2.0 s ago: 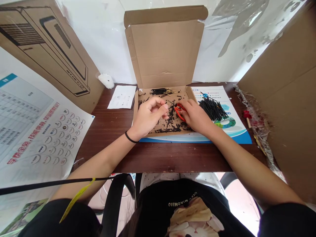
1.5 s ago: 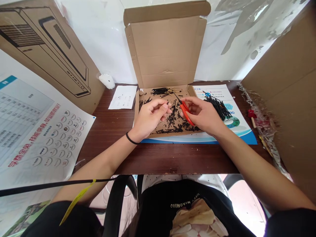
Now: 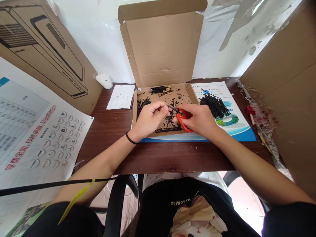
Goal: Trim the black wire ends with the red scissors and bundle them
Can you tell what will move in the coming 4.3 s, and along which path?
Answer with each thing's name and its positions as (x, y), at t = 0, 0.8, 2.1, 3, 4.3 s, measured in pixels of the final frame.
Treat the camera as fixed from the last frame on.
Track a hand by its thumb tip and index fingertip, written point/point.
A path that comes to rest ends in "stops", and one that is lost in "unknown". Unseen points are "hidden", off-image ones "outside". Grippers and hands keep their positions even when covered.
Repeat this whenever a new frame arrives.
red-handled scissors: (181, 117) (183, 116) (185, 109) (184, 112) (181, 115)
left hand: (172, 106)/(172, 112) (176, 112)/(170, 112) (171, 104)/(170, 107) (172, 105)/(174, 108) (171, 107)/(172, 108)

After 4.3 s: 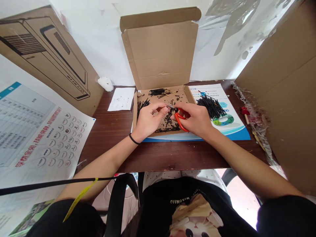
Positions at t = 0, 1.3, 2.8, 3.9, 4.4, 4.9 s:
red-handled scissors: (179, 116) (181, 111) (177, 116) (182, 111) (184, 110) (181, 112)
left hand: (170, 108)/(171, 109) (156, 96)/(153, 113) (169, 107)/(167, 109) (171, 108)/(172, 114) (174, 112)/(173, 110) (171, 106)/(170, 108)

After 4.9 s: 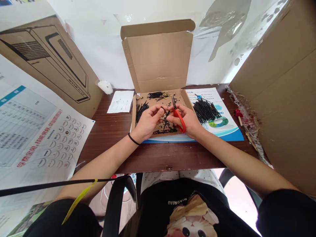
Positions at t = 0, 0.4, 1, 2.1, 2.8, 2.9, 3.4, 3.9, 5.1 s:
left hand: (168, 109)/(167, 110) (167, 108)/(165, 109) (164, 107)/(162, 107) (161, 106)/(165, 110) (166, 109)/(165, 111) (167, 110)/(166, 112) (168, 110)/(167, 114) (170, 111)/(169, 111) (170, 112)/(170, 114)
right hand: (165, 120)/(169, 110) (164, 118)/(169, 112) (167, 114)/(172, 109) (168, 117)/(169, 112) (166, 119)/(170, 116) (166, 120)/(169, 116) (167, 118)/(173, 119) (165, 118)/(168, 111) (167, 118)/(168, 114)

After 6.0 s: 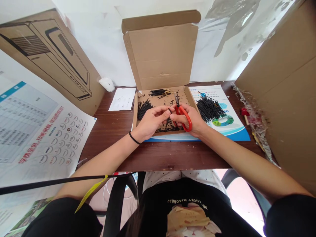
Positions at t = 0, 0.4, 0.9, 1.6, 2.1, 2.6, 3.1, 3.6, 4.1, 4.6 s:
short black wire: (170, 111) (169, 111) (169, 111) (170, 111) (170, 112) (171, 113) (170, 111) (169, 112) (169, 118) (167, 121)

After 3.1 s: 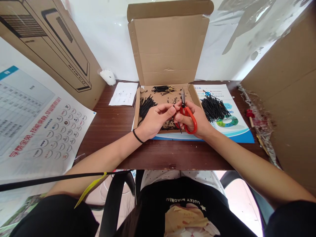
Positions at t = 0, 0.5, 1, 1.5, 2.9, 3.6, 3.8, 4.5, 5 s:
red-handled scissors: (186, 112) (184, 112) (187, 111) (190, 110) (192, 108) (191, 108) (191, 108) (189, 113) (183, 116)
short black wire: (175, 108) (174, 109) (173, 115) (171, 118) (178, 111) (178, 111) (178, 111) (172, 107) (172, 106)
left hand: (180, 109)/(178, 112) (179, 109)/(179, 111) (177, 105)/(175, 109) (178, 105)/(176, 112) (182, 111)/(178, 118) (180, 111)/(178, 118) (180, 112)/(179, 118) (173, 106)/(174, 112) (175, 105)/(175, 112)
right hand: (175, 121)/(176, 109) (172, 122)/(176, 108) (174, 113)/(179, 107) (175, 114)/(181, 105) (177, 112)/(180, 103) (176, 111)/(180, 103) (177, 110)/(181, 103) (175, 111)/(180, 108) (172, 116)/(177, 113)

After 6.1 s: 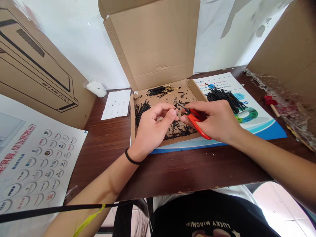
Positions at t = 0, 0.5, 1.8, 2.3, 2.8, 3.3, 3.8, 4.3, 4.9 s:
red-handled scissors: (193, 119) (192, 120) (196, 114) (196, 114) (196, 111) (192, 119) (192, 119) (194, 114) (195, 113)
short black wire: (176, 109) (176, 110) (178, 114) (178, 114) (178, 110) (174, 110) (169, 113) (176, 112) (178, 113)
right hand: (177, 121)/(183, 119) (177, 122)/(182, 120) (177, 126)/(180, 114) (178, 127)/(180, 114) (177, 120)/(180, 109) (178, 122)/(179, 114) (181, 119)/(182, 115) (177, 123)/(179, 113) (178, 124)/(181, 114)

